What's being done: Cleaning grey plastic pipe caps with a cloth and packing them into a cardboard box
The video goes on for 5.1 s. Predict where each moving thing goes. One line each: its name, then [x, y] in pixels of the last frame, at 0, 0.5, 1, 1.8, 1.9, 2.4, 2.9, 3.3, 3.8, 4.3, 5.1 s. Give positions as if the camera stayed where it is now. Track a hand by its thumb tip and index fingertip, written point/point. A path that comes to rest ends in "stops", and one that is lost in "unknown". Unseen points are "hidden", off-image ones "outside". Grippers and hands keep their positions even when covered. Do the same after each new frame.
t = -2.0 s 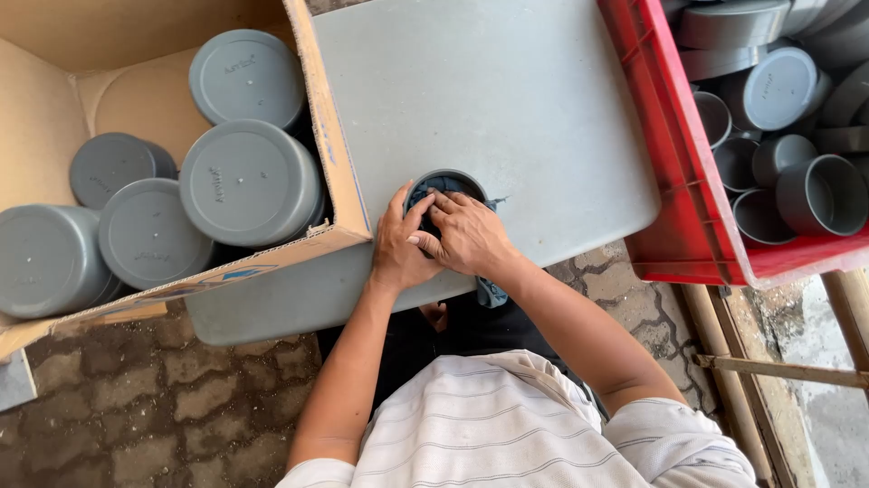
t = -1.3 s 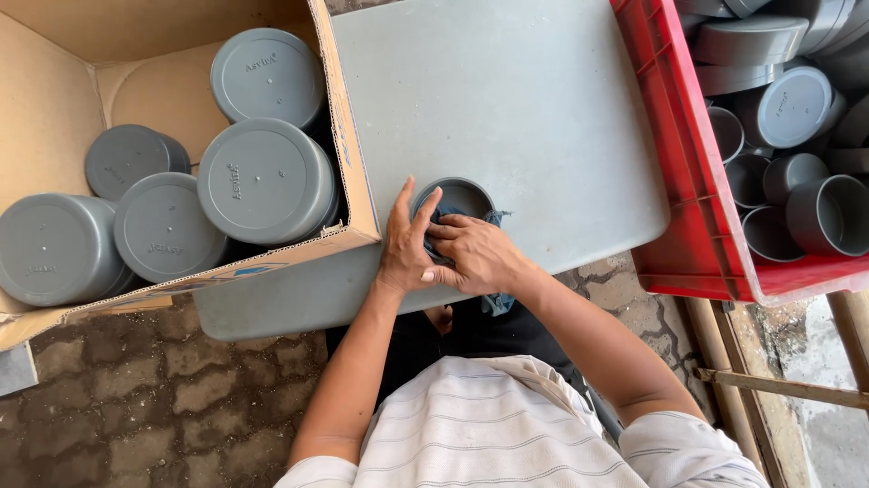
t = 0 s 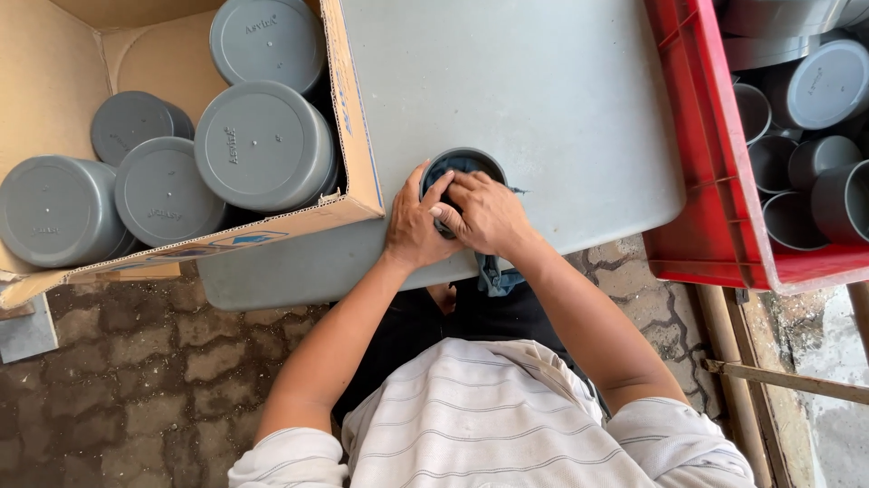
grey plastic pipe cap: [463, 187] [466, 187] [467, 187] [466, 190] [469, 188] [485, 164] [467, 186] [249, 159] outside [32, 59] [125, 117]
dark blue cloth: [475, 210] [476, 213] [479, 235] [520, 193] [518, 198] [494, 188] stops
left hand: [468, 235]/[452, 172] [461, 234]/[446, 173] [465, 236]/[441, 169] [475, 222]/[413, 179] [462, 197]/[421, 182] [406, 178]/[469, 187] [449, 272]/[342, 177] [208, 274]/outside outside outside [87, 139]/[44, 122]
right hand: [432, 208]/[449, 199] [426, 229]/[444, 191] [442, 220]/[469, 217] [500, 84]/[523, 98] [484, 121]/[503, 129] [506, 157]/[513, 99] [499, 177]/[492, 101] [316, 254]/[212, 36] [38, 135]/outside [43, 98]/outside [128, 125]/[69, 63]

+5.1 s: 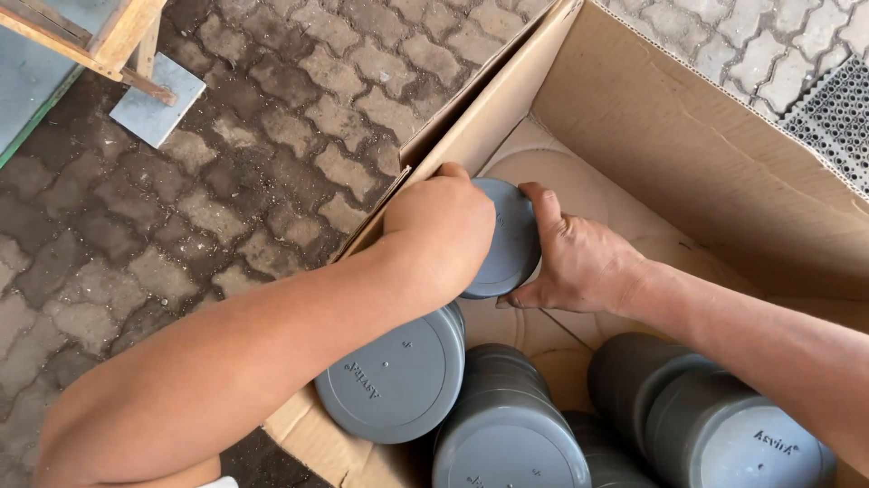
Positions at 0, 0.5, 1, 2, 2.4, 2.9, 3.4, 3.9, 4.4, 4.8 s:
left hand: [454, 250]/[442, 206] [450, 238]/[454, 239] [478, 246]/[482, 240] outside outside outside outside outside outside outside
right hand: [513, 303]/[525, 195] [503, 316]/[504, 183] [517, 284]/[499, 215] outside outside outside outside outside outside outside

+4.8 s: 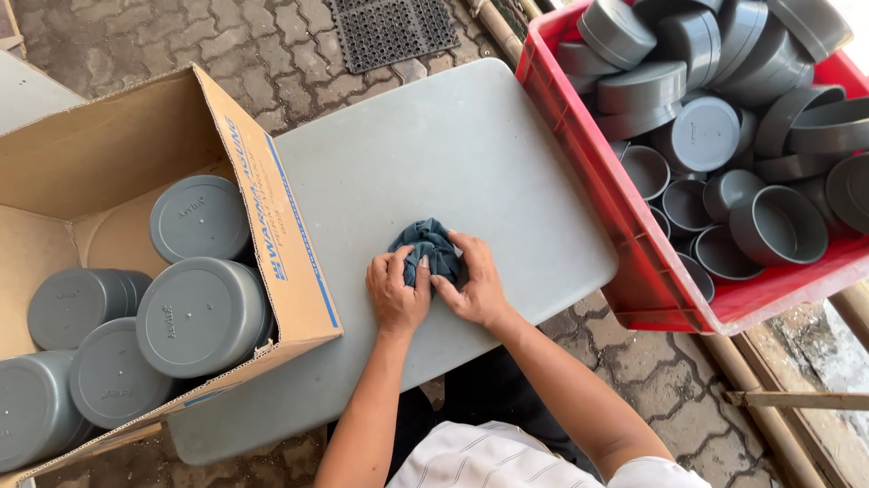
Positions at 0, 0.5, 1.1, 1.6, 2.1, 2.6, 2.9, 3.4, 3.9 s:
grey plastic pipe cap: [779, 225] [779, 225] [779, 225] [779, 225] [779, 225] [778, 231] [745, 242] [746, 236] [737, 236]
left hand: [424, 261]/[413, 248] [424, 265]/[412, 253] [426, 261]/[414, 249] [440, 273]/[417, 246] [676, 219]/[674, 175] [753, 249]/[780, 216] [752, 235]/[747, 222] [793, 224]/[776, 212] [789, 226]/[781, 162]
right hand: [432, 276]/[449, 232] [426, 275]/[428, 261] [428, 269]/[429, 261] [459, 264]/[455, 247] [698, 244]/[721, 224] [819, 236]/[836, 212] [779, 248]/[794, 222] [762, 250]/[780, 223] [796, 239]/[853, 212]

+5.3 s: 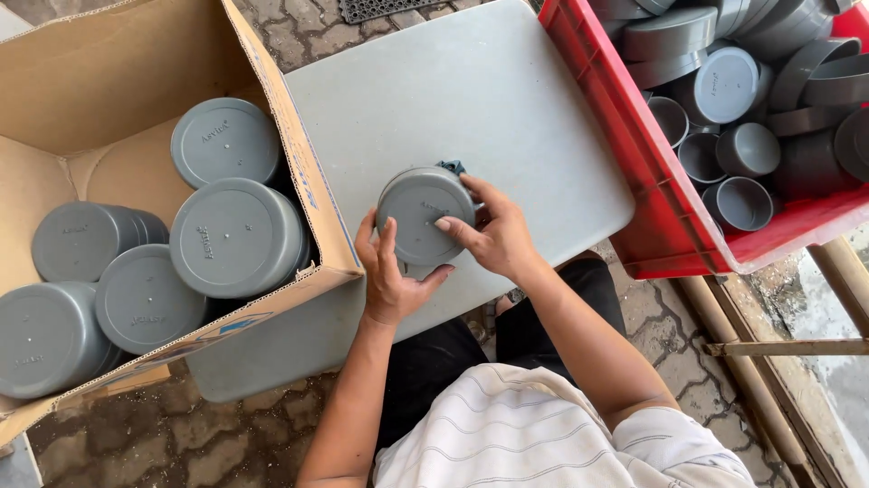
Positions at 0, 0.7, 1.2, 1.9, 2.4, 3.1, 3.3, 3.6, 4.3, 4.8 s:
dark blue cloth: [452, 171] [474, 209] [437, 210] [491, 177] [453, 204] [481, 203] [483, 208] [484, 227] [476, 207] [474, 215]
grey plastic pipe cap: [425, 216] [408, 223] [434, 216] [432, 223] [433, 222] [438, 225] [433, 222] [431, 224] [436, 219] [434, 226]
left hand: [453, 263]/[392, 219] [444, 256]/[388, 216] [460, 245]/[426, 214] [458, 261]/[414, 202] [454, 261]/[427, 209] [457, 261]/[424, 234] [456, 256]/[423, 229] [450, 256]/[424, 233] [445, 253]/[437, 235] [452, 258]/[440, 233]
right hand: [442, 224]/[465, 178] [493, 207]/[496, 200] [451, 247]/[465, 231] [492, 168]/[510, 174] [458, 206]/[463, 200] [470, 183]/[469, 175] [465, 203]/[462, 190] [449, 228]/[447, 212] [457, 184]/[463, 185] [452, 189]/[453, 180]

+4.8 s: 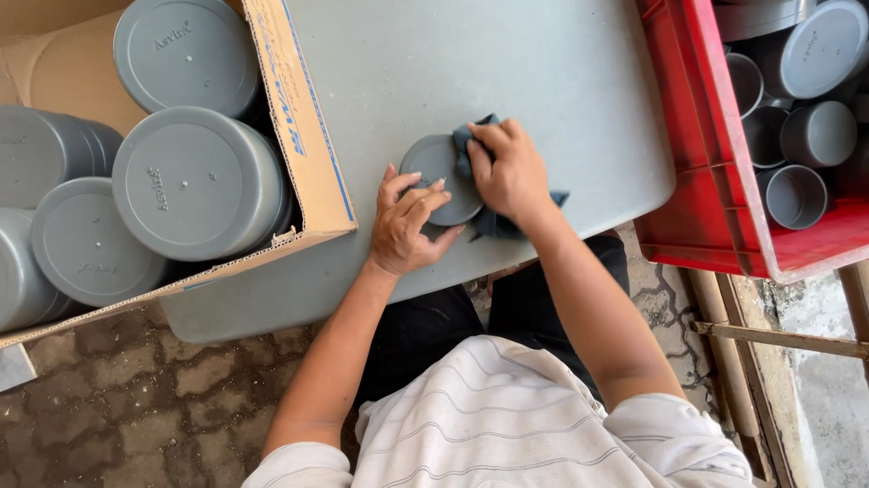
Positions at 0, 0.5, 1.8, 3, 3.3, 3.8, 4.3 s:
dark blue cloth: [493, 179] [491, 187] [491, 180] [497, 195] [498, 198] [496, 207] [495, 221]
left hand: [459, 225]/[450, 197] [460, 221]/[442, 186] [454, 217]/[449, 192] [458, 220]/[446, 192] [462, 226]/[449, 197] [468, 231]/[448, 178] [458, 218]/[448, 201]
right hand: [470, 144]/[473, 133] [467, 165]/[468, 152] [467, 152]/[471, 139] [460, 181]/[465, 169] [467, 179]/[471, 168] [462, 197]/[465, 185] [463, 207]/[456, 194]

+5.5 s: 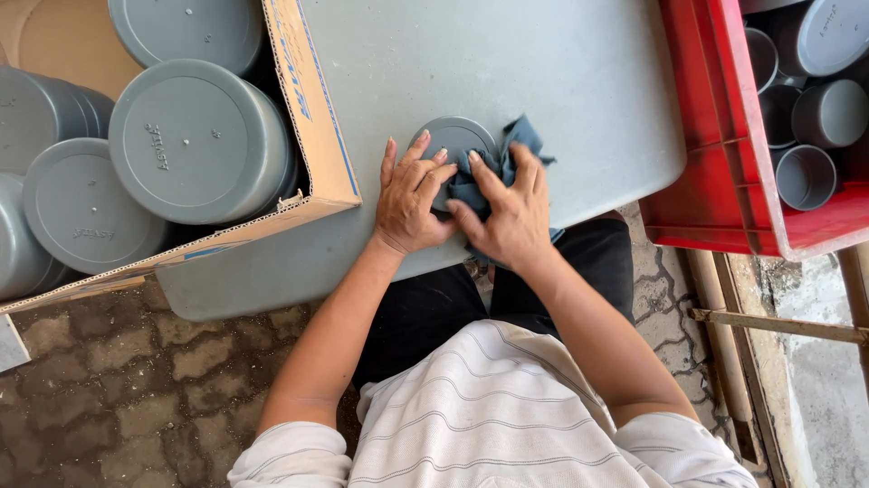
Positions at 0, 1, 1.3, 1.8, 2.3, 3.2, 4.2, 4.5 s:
dark blue cloth: [500, 183] [495, 222] [498, 206] [498, 216] [499, 213] [504, 163] [498, 188] [502, 211]
left hand: [459, 199]/[457, 168] [470, 202]/[454, 158] [472, 210]/[461, 157] [467, 211]/[459, 165] [478, 221]/[458, 164] [467, 194]/[449, 160] [467, 196]/[448, 162] [471, 211]/[446, 151]
right hand: [452, 202]/[474, 156] [464, 194]/[471, 166] [472, 162]/[479, 136] [477, 167]/[484, 141] [470, 170]/[478, 141] [464, 159]/[468, 113] [477, 138]/[473, 117] [477, 172]/[470, 155]

